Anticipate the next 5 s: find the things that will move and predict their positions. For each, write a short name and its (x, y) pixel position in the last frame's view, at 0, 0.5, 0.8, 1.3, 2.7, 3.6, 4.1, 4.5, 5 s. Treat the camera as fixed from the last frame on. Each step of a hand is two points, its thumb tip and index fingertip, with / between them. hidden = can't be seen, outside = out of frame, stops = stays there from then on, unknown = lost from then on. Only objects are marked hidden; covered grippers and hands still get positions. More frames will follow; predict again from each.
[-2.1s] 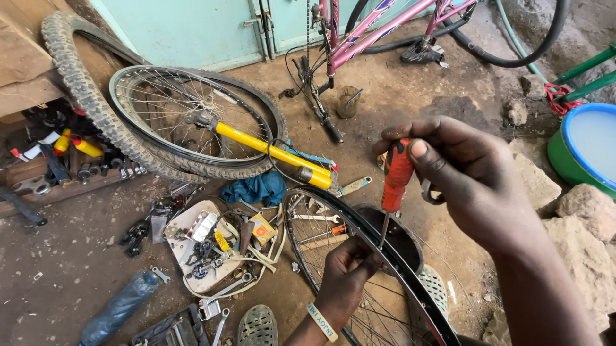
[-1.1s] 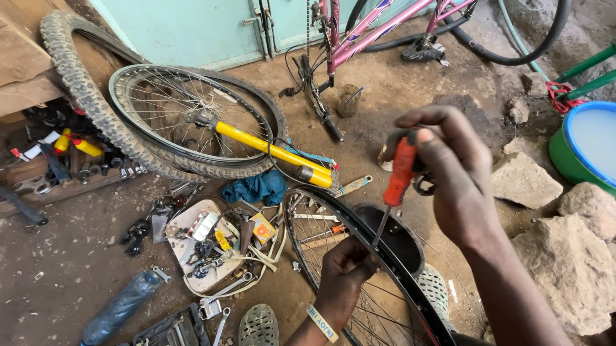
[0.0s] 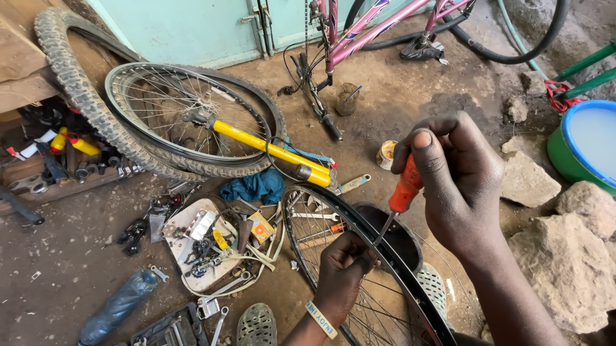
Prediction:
orange-handled screwdriver: (403, 195) (406, 196) (397, 187) (396, 186) (416, 178) (383, 250) (385, 259) (393, 258) (397, 261)
black spoked bicycle wheel without tire: (367, 284) (366, 283) (365, 283) (367, 282) (365, 282) (362, 285) (361, 282) (365, 286) (345, 299)
left hand: (375, 254)/(373, 253) (374, 251)/(373, 251) (375, 249)/(373, 250) (378, 249)/(375, 248) (381, 259)/(379, 257) (373, 257)/(371, 261) (373, 263)/(366, 261) (383, 262)/(375, 262) (352, 263)/(349, 260)
right hand: (424, 136)/(414, 147) (426, 152)/(443, 140) (428, 135)/(406, 124) (428, 140)/(415, 130) (386, 153)/(399, 149) (389, 255)/(393, 255) (377, 256)/(387, 260) (408, 265)/(399, 259) (364, 257)/(365, 249)

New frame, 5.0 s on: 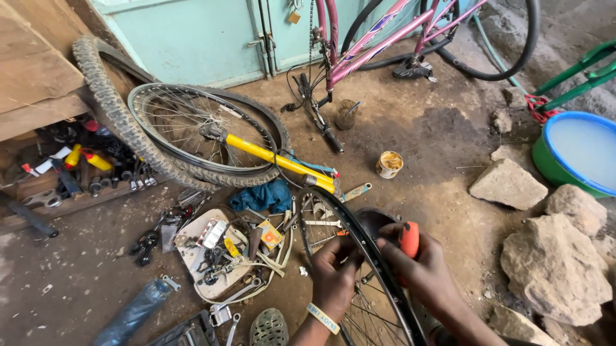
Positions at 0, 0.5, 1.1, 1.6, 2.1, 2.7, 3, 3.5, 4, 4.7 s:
orange-handled screwdriver: (409, 246) (393, 212) (386, 164) (379, 173) (377, 174) (381, 173) (382, 176) (388, 177) (383, 174) (383, 174)
black spoked bicycle wheel without tire: (364, 282) (352, 274) (350, 273) (348, 273) (348, 273) (353, 275) (355, 276) (354, 277) (345, 274) (342, 274)
round metal spoke wrench: hidden hidden hidden hidden hidden (427, 168) (416, 181) (413, 179) (415, 178) (407, 179)
left hand: (369, 250)/(366, 248) (353, 238)/(351, 235) (359, 227)/(360, 225) (361, 236)/(361, 233) (362, 234)/(360, 232) (363, 239)/(360, 235) (362, 239)/(361, 242) (367, 240)/(363, 241) (365, 237)/(360, 238) (370, 236)/(366, 236)
right hand: (380, 244)/(380, 237) (397, 182)/(381, 197) (401, 127)/(410, 111) (389, 145)/(393, 125) (391, 148)/(390, 132) (389, 155)/(398, 130) (404, 141)/(392, 125) (397, 145)/(411, 127) (410, 136)/(406, 121) (401, 139)/(402, 123)

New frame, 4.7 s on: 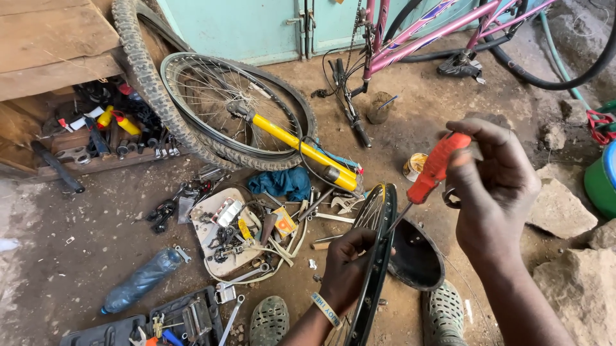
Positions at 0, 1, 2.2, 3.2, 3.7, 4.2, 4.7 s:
orange-handled screwdriver: (424, 186) (429, 186) (427, 189) (424, 189) (418, 191) (422, 191) (434, 203)
black spoked bicycle wheel without tire: (356, 286) (357, 286) (358, 292) (364, 293) (367, 293) (370, 290) (367, 301)
round metal spoke wrench: (453, 197) (467, 192) (464, 191) (455, 192) (447, 196) (462, 195) (467, 211)
left hand: (392, 250)/(389, 249) (388, 246)/(393, 252) (388, 251)/(392, 255) (394, 256)/(394, 256) (391, 257)/(393, 254) (384, 258)/(392, 255) (390, 266)/(397, 265)
right hand: (455, 149)/(458, 130) (491, 136)/(481, 133) (468, 143)/(464, 122) (474, 141)/(456, 136) (475, 147)/(453, 136) (468, 155)/(461, 136) (473, 164)/(480, 149)

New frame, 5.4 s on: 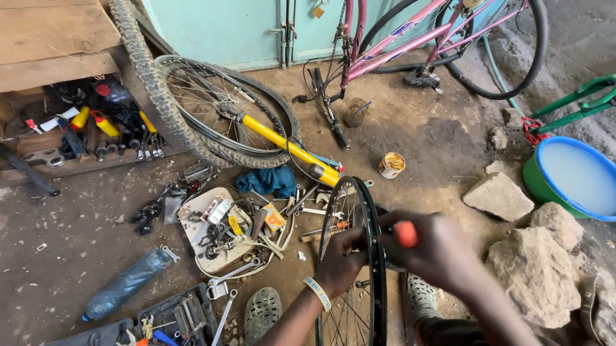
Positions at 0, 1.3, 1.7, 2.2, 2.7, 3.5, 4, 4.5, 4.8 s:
orange-handled screwdriver: (406, 236) (403, 240) (411, 259) (418, 305) (366, 307) (349, 265) (351, 263) stops
black spoked bicycle wheel without tire: (353, 283) (348, 296) (348, 306) (343, 304) (351, 303) (346, 309) (350, 309) stops
left hand: (377, 248)/(383, 244) (378, 256)/(380, 250) (380, 269)/(379, 260) (364, 255)/(375, 244) (352, 261)/(360, 255) (341, 266)/(341, 265) (351, 270)/(354, 264) (352, 258)/(351, 260) (353, 263)/(353, 261)
right hand: (381, 242)/(380, 229) (385, 255)/(399, 251) (392, 267)/(410, 272) (387, 279)/(383, 281) (335, 306)/(337, 308) (333, 274)/(326, 267) (337, 271)/(332, 266) (338, 274)/(333, 267) (341, 276)/(334, 268)

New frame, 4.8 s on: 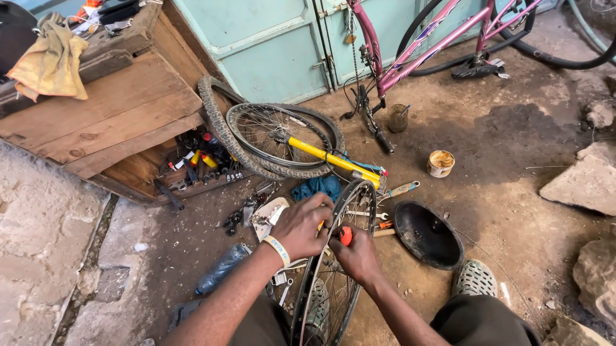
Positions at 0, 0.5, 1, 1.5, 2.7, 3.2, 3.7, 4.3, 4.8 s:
orange-handled screwdriver: (346, 237) (347, 236) (345, 237) (346, 234) (423, 275) (440, 259) (405, 230) (385, 221) (386, 191)
black spoked bicycle wheel without tire: (333, 268) (334, 267) (334, 267) (337, 265) (329, 249) (328, 233) (336, 250) (353, 253) (348, 254)
left hand: (325, 230)/(323, 228) (327, 227)/(327, 224) (326, 227)/(325, 224) (328, 223)/(325, 221) (334, 215)/(332, 214) (332, 207)/(328, 203) (347, 207)/(339, 198) (355, 221)/(354, 216) (355, 221)/(351, 220)
right hand: (331, 247)/(328, 242) (330, 243)/(329, 239) (335, 242)/(337, 244) (335, 239)/(339, 241) (430, 261)/(428, 265) (446, 247)/(451, 249) (386, 196)/(396, 217) (365, 196)/(372, 205) (385, 153)/(382, 165)

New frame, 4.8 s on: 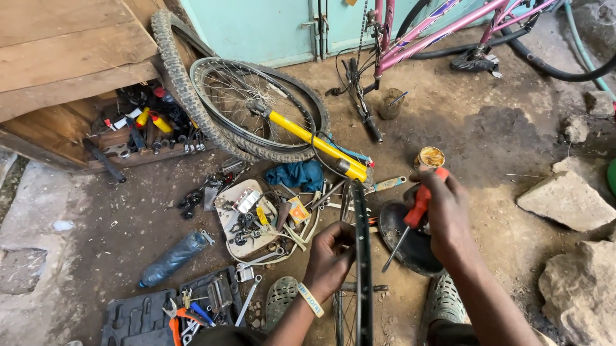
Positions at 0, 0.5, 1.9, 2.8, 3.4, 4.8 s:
orange-handled screwdriver: (415, 215) (387, 248) (393, 251) stops
right hand: (422, 167)/(412, 180) (358, 209)/(379, 226) (366, 215)/(383, 228) stops

